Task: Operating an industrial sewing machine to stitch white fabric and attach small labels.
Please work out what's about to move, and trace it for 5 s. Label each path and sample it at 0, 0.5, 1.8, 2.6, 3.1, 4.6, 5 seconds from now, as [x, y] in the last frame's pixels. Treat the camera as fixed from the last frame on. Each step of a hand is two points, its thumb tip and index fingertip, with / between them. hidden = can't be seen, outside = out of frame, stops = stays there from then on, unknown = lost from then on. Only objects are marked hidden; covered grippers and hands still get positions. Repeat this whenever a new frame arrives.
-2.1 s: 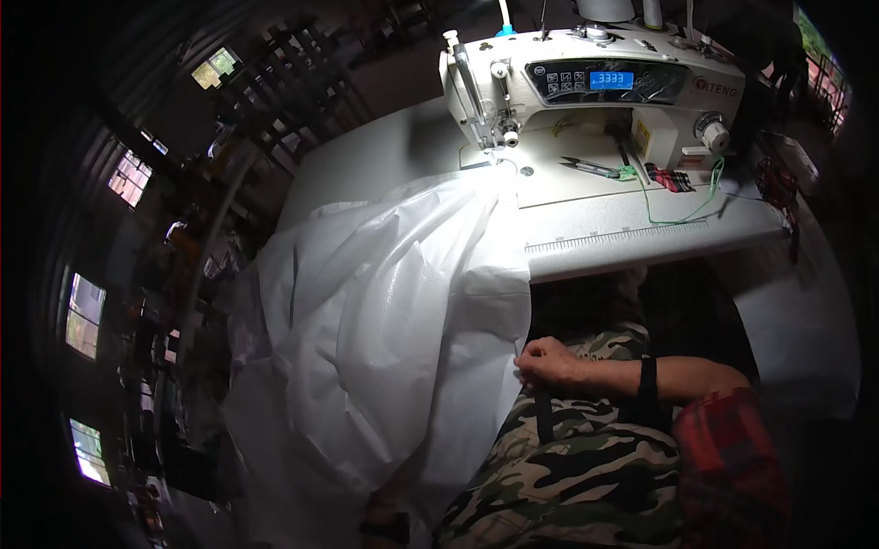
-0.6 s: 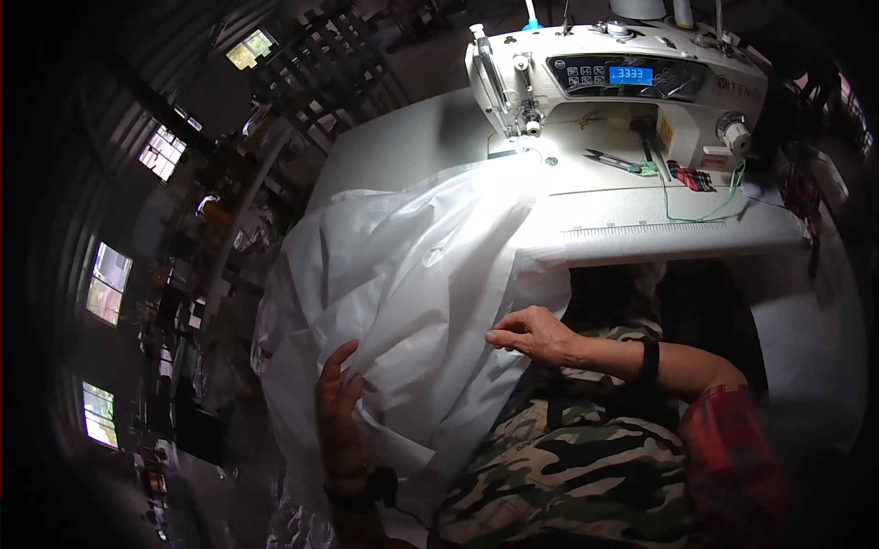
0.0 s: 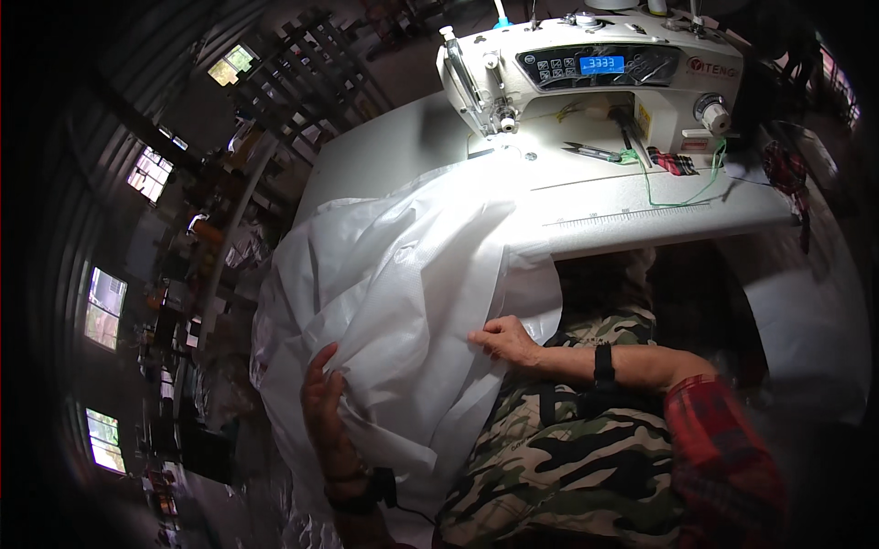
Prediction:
left hand: [337, 374]/[332, 346] [341, 320]/[334, 305] [413, 294]/[413, 301] [479, 342]/[476, 315] [486, 343]/[486, 341] [528, 333]/[525, 330] [498, 333]/[497, 328]
right hand: [466, 336]/[472, 345] [457, 380]/[459, 385] [483, 304]/[492, 314] [496, 347]/[491, 338] [492, 359]/[503, 348] [540, 300]/[556, 293] [535, 312]/[551, 317]

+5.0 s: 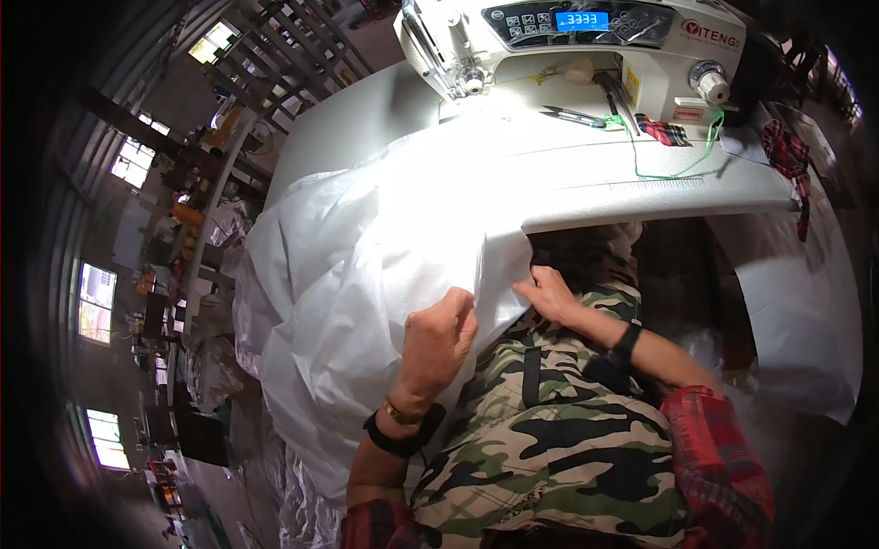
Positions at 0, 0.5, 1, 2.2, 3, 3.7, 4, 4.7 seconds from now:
large white fabric sheet: [374, 285] [365, 299] [362, 296] [353, 267] [377, 266] [371, 276] [360, 281] [354, 266]
left hand: [469, 310]/[468, 304] [496, 310]/[492, 308] [488, 312]/[480, 313] [458, 323]/[457, 322] [420, 126]/[416, 125] [441, 141]/[446, 141] [460, 150]/[459, 149] [501, 149]/[482, 151]
right hand: [514, 284]/[531, 289] [507, 365]/[520, 359] [500, 383]/[507, 370] [490, 225]/[480, 215] [503, 228]/[499, 224] [505, 229]/[504, 227] [495, 236]/[494, 233] [481, 254]/[478, 250]

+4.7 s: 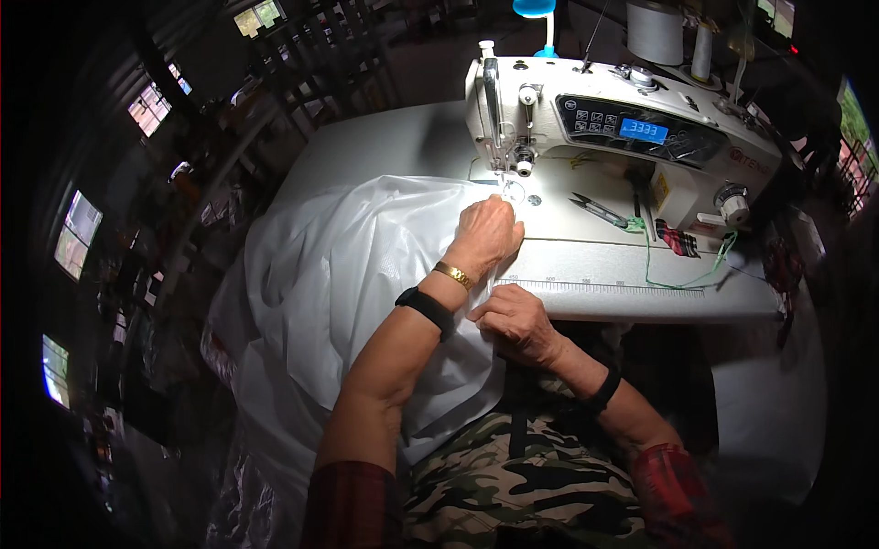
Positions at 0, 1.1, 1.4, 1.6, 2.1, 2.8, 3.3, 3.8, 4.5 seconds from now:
left hand: [521, 224]/[502, 221] [494, 225]/[505, 222] [495, 225]/[506, 218] [499, 226]/[511, 220] [503, 230]/[502, 219] [502, 227]/[505, 217] [506, 231]/[500, 220] [502, 228]/[499, 212] [501, 220]/[496, 209]
right hand: [483, 327]/[483, 322] [515, 218]/[518, 208] [518, 208]/[512, 199] [514, 207]/[512, 201] [510, 201]/[517, 201] [521, 218]/[518, 210] [518, 216]/[514, 209] [514, 215]/[516, 210] [513, 232]/[512, 221]

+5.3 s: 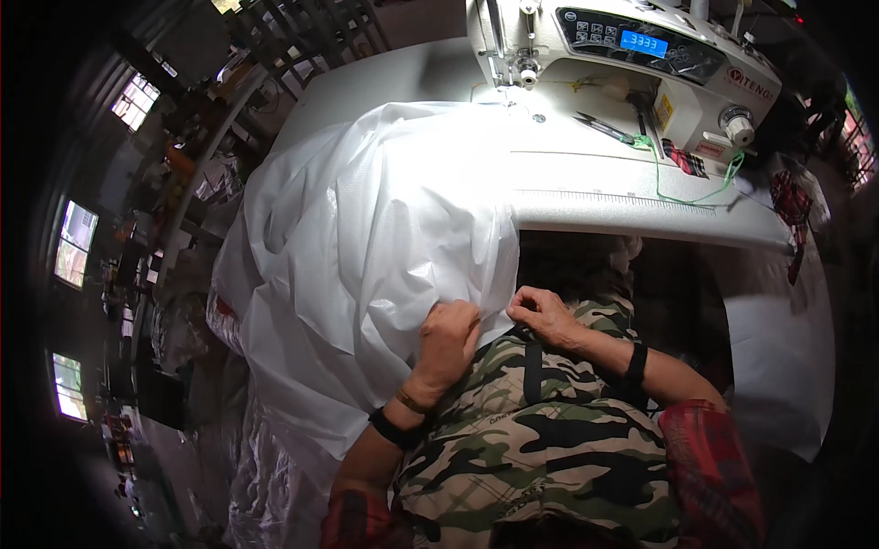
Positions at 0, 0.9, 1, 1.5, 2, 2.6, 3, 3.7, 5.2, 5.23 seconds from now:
large white fabric sheet: [368, 261] [373, 267] [374, 265] [365, 268] [365, 270] [361, 270] [361, 268] [349, 271] [356, 279] [355, 280]
left hand: [478, 322]/[472, 319] [455, 320]/[455, 307] [454, 316]/[454, 303] [455, 317]/[450, 313] [465, 304]/[461, 308] [466, 295]/[469, 303] [464, 298]/[466, 299] [491, 311]/[495, 307] [467, 317]/[470, 295] [468, 317]/[469, 293]
right hand: [508, 313]/[519, 308] [536, 294]/[540, 287] [512, 293]/[509, 291] [473, 361]/[471, 369] [465, 374]/[482, 370] [483, 311]/[495, 301] [496, 328]/[494, 309] [503, 359]/[506, 348] [489, 252]/[478, 239] [487, 254]/[477, 240]

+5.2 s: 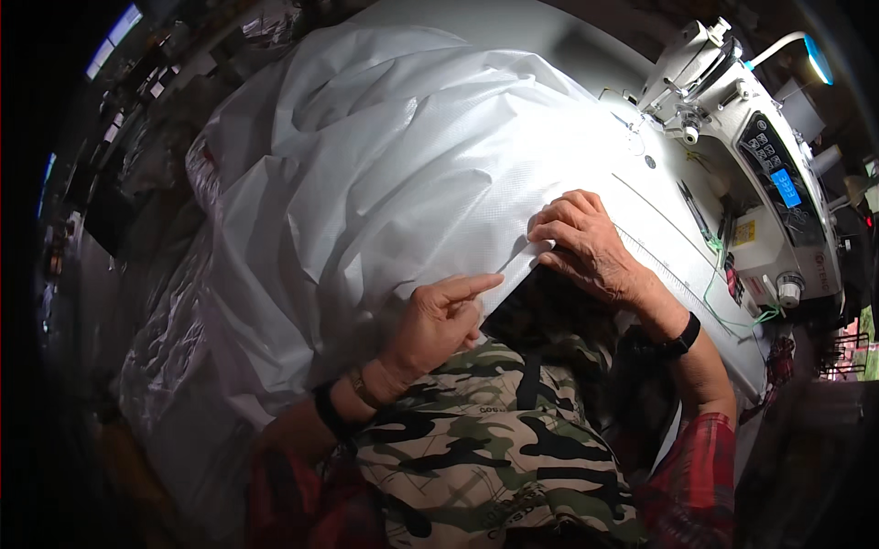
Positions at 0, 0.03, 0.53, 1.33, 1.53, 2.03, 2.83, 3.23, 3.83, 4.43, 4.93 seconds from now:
large white fabric sheet: [385, 206] [383, 206] [395, 191] [395, 177] [399, 178] [413, 183] [437, 120] [419, 124] [395, 169] [392, 163] [391, 160]
left hand: [486, 310]/[498, 288] [488, 311]/[500, 286] [493, 280]/[493, 274] [488, 283]/[501, 271] [483, 282]/[499, 271] [521, 308]/[530, 307] [595, 199]/[582, 199] [619, 168]/[616, 157] [347, 336]/[316, 298] [304, 154]/[304, 152] [423, 294]/[428, 279]
right hand: [542, 258]/[540, 239] [541, 259]/[539, 239] [541, 247]/[550, 233] [580, 202]/[594, 180] [593, 185]/[608, 165] [602, 173]/[623, 164] [609, 173]/[617, 165] [623, 172]/[624, 163] [484, 281]/[511, 263] [486, 277]/[495, 272] [475, 265]/[476, 270]

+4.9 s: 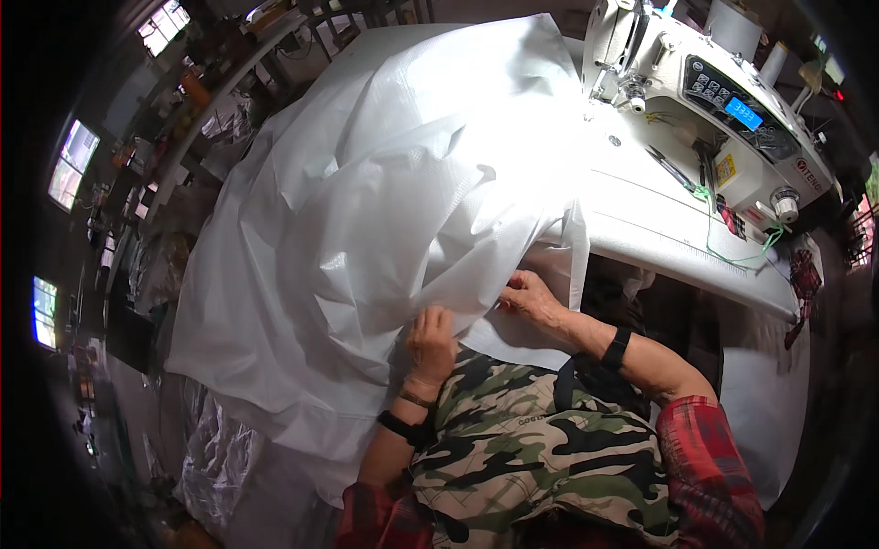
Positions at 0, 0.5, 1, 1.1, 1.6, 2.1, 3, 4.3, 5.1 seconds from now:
large white fabric sheet: [387, 220] [391, 219] [394, 216] [393, 215] [395, 237] [394, 260] [411, 270] [375, 292] [373, 297]
left hand: [454, 331]/[454, 316] [402, 336]/[409, 337] [409, 302]/[399, 309] [387, 270]/[374, 286] [435, 318]/[424, 309] [472, 361]/[476, 337] [451, 400]/[448, 396] [446, 385]/[446, 391] [424, 378]/[423, 380]
right hand: [493, 291]/[495, 295] [501, 304]/[492, 309] [501, 266]/[491, 260] [480, 288]/[465, 284] [506, 391]/[492, 389] [491, 401]/[490, 404] [458, 431]/[463, 423] [447, 442]/[454, 434] [547, 398]/[528, 382]

